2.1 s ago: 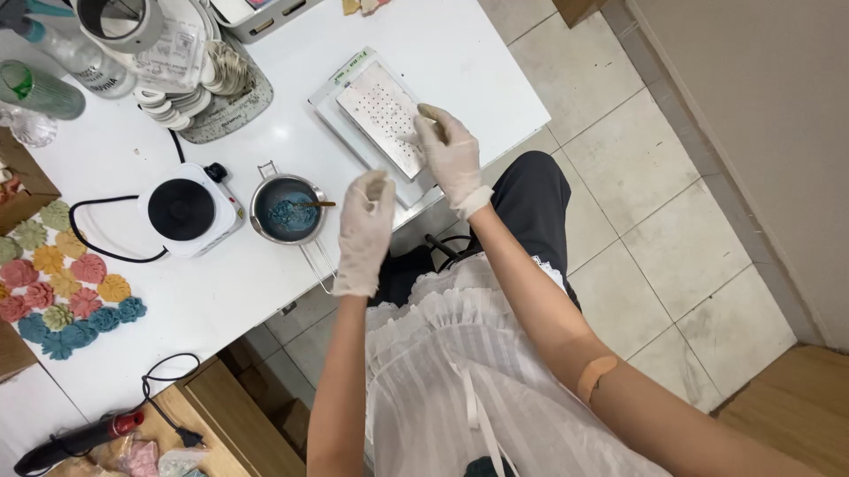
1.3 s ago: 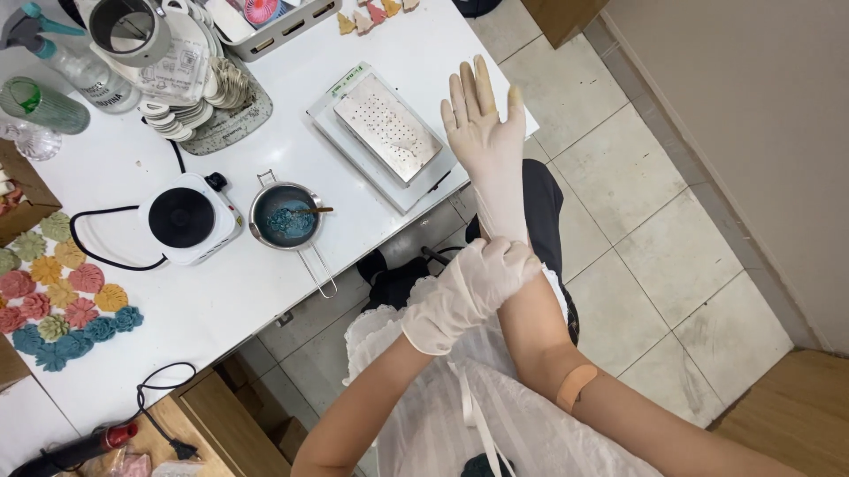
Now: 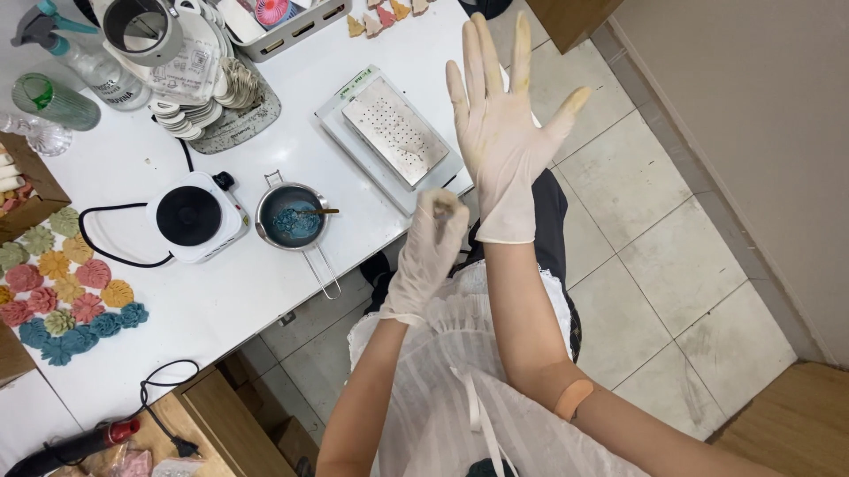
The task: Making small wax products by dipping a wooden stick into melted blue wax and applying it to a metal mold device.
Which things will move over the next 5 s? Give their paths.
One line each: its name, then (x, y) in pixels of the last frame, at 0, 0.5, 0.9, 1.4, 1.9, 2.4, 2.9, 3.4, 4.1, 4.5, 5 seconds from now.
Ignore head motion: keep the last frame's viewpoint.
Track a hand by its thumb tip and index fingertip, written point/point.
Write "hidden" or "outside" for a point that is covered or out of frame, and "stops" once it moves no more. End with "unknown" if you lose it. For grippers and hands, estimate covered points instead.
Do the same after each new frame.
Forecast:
perforated metal mold on pale plastic base: (391, 136) (391, 136) (391, 136) (391, 136) (391, 136) (412, 133) (432, 129) (416, 123) stops
small white scraper: hidden hidden hidden hidden hidden hidden hidden (524, 87) (479, 121) (436, 162) (469, 130)
left hand: (464, 213)/(458, 206) (262, 91)/(293, 45) (256, 76)/(294, 44) (294, 89)/(317, 93) (317, 89)/(303, 83) (347, 133)/(335, 134) (414, 197)/(376, 195) (401, 219)/(372, 206) (391, 233)/(379, 220) (389, 239)/(378, 225) (389, 252)/(376, 238)
right hand: (598, 86)/(527, 15) (341, 216)/(350, 203) (348, 217)/(349, 206) (403, 145)/(411, 135) (458, 182)/(445, 186) (491, 153)/(485, 157) (488, 78)/(487, 83) (510, 83)/(513, 89) (473, 117)/(475, 116) (428, 158)/(431, 156) (463, 128)/(467, 127)

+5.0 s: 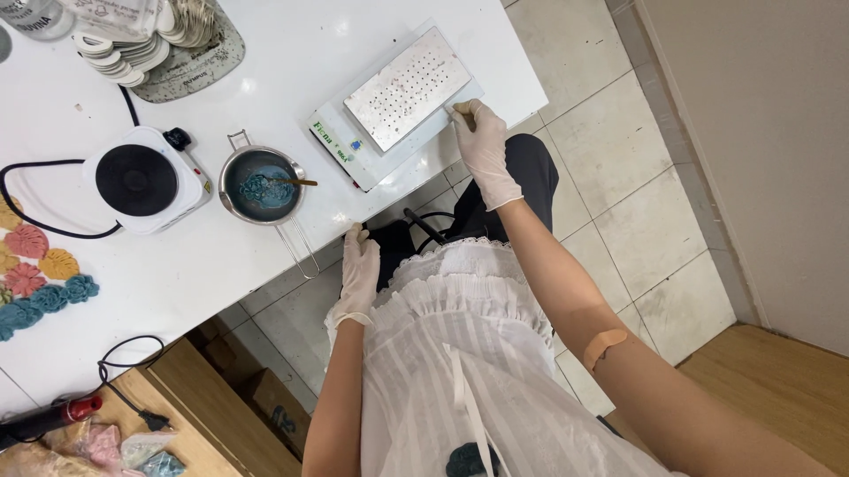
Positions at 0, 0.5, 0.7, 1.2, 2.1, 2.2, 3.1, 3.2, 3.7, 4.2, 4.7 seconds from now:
small white scraper: (458, 114) (454, 115) (460, 112) (457, 115) (457, 113) (444, 124) (428, 139) (425, 142) (386, 173) (376, 177) (369, 179)
left hand: (371, 242)/(356, 224) (373, 242)/(359, 224) (373, 242)/(359, 224) (375, 242)/(361, 224) (377, 244)/(370, 226) (375, 237)/(358, 215) (386, 219)/(342, 187) (387, 220)/(341, 189) (389, 215)/(346, 177) (355, 185)/(384, 177) (353, 185)/(358, 165)
right hand: (452, 111)/(455, 109) (448, 115)/(451, 111) (451, 110)/(457, 109) (451, 111)/(454, 110) (451, 111)/(455, 111) (439, 121)/(441, 121) (423, 137)/(427, 136) (422, 140)/(423, 139) (380, 170)/(385, 167) (372, 176)/(376, 172) (368, 180)/(372, 174)

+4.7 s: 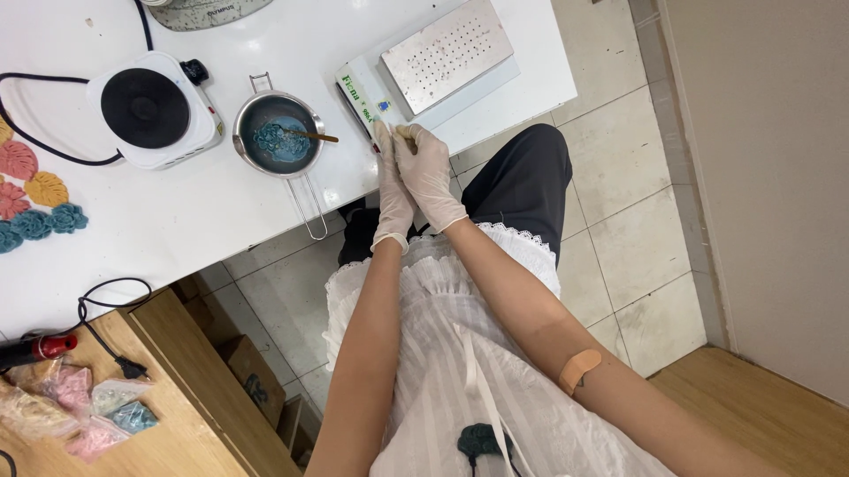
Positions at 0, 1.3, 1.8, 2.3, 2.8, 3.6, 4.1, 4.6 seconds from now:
small white scraper: (397, 134) (269, 135) (275, 132) (275, 137) (294, 147) (472, 135) (404, 169) (374, 184)
left hand: (380, 137)/(384, 122) (274, 145)/(260, 137) (278, 149)/(269, 134) (288, 151)/(277, 119) (290, 150)/(283, 139) (338, 138)/(323, 108) (390, 223)/(344, 188) (384, 223)/(355, 185)
right hand: (396, 134)/(400, 130) (279, 134)/(270, 125) (286, 128)/(281, 120) (287, 133)/(288, 130) (301, 145)/(305, 138) (471, 131)/(481, 132) (402, 168)/(411, 171) (374, 186)/(381, 184)

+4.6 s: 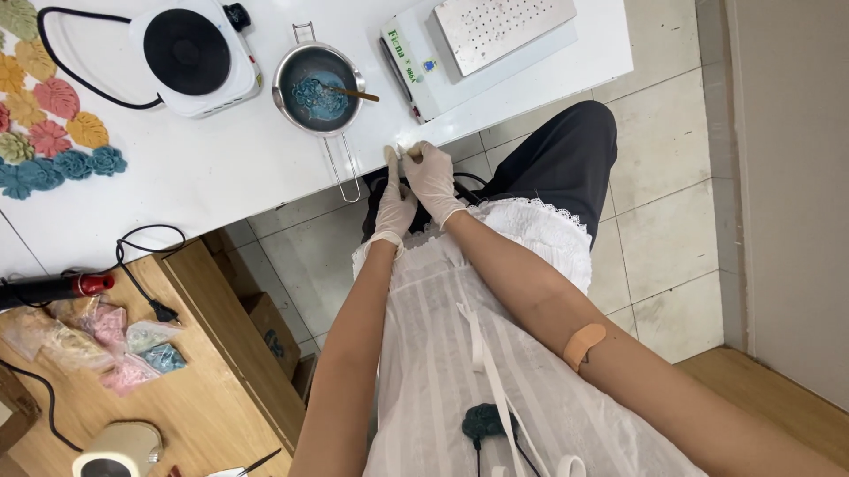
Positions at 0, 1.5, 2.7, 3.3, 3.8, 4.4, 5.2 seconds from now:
perforated metal mold on pale plastic base: (488, 34) (488, 34) (488, 34) (500, 21) (496, 31) (478, 5) (489, 11)
small white scraper: (405, 152) (325, 93) (357, 100) hidden hidden hidden hidden
left hand: (411, 194)/(385, 152) (322, 130)/(303, 88) (351, 106)/(356, 108) (444, 98)/(406, 41) (425, 34)/(408, 31) (458, 132)/(430, 99) (459, 134)/(428, 80)
right hand: (405, 154)/(412, 153) (333, 91)/(336, 96) (363, 107)/(363, 105) (527, 84)/(524, 85) (557, 59)/(550, 55) outside (508, 78)/(512, 76)

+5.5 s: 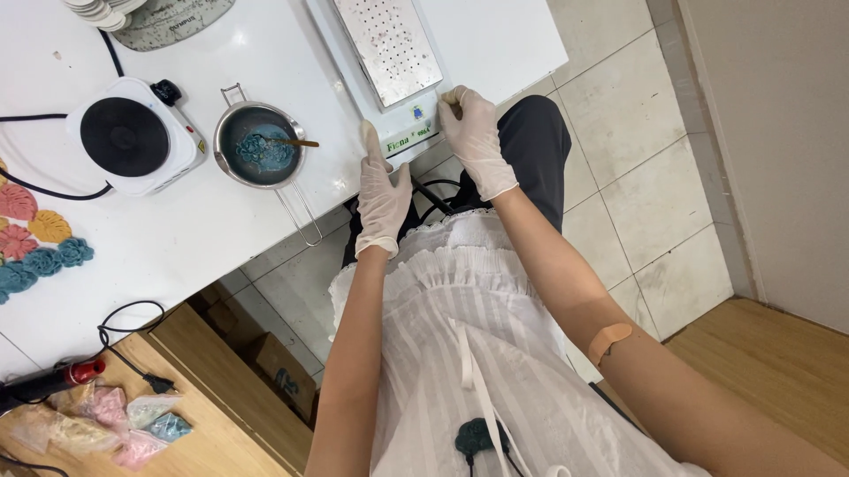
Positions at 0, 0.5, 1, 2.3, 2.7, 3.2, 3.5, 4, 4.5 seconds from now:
left hand: (404, 166)/(363, 125) (402, 169)/(363, 129) (400, 169)/(361, 131) (394, 156)/(357, 110) (396, 161)/(359, 114) (396, 163)/(362, 116) (400, 162)/(364, 114) (401, 161)/(373, 111) (395, 160)/(357, 108)
right hand: (441, 102)/(445, 103) (441, 102)/(445, 105) (430, 105)/(433, 105) (395, 130)/(398, 129) (413, 107)/(415, 109) (415, 117)/(420, 118) (415, 120)/(420, 120) (392, 130)/(397, 128) (391, 128)/(396, 128)

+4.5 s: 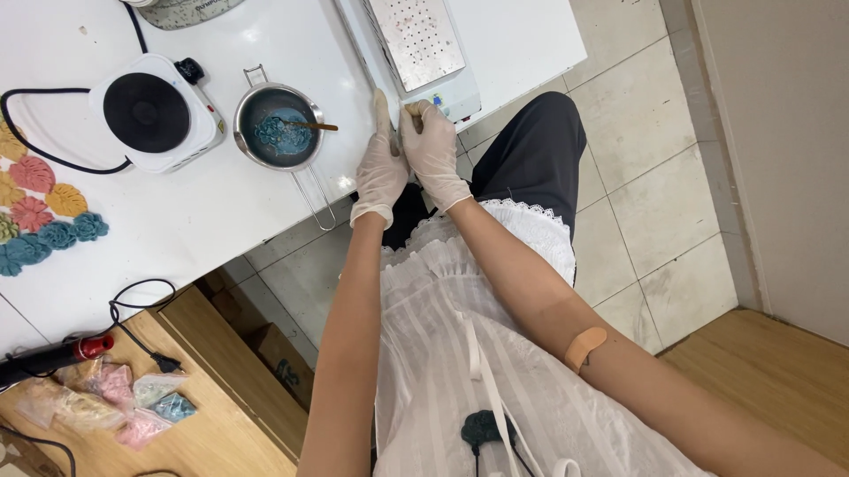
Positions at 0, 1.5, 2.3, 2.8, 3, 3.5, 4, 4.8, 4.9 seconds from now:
small white scraper: hidden (267, 140) (269, 131) (332, 131) (393, 115) hidden hidden (322, 130) (296, 131)
left hand: (406, 145)/(371, 90) (278, 156)/(253, 135) (269, 144)/(270, 129) (268, 141)/(252, 146) (276, 128)/(248, 99) (405, 157)/(365, 117) (414, 159)/(374, 119) (326, 148)/(323, 125) (300, 142)/(296, 129)
right hand: (404, 113)/(409, 113) (275, 139)/(274, 127) (277, 135)/(282, 126) (330, 136)/(335, 131) (394, 118)/(399, 117) (403, 107)/(410, 109) (402, 116)/(407, 117) (337, 136)/(336, 136) (307, 136)/(306, 134)

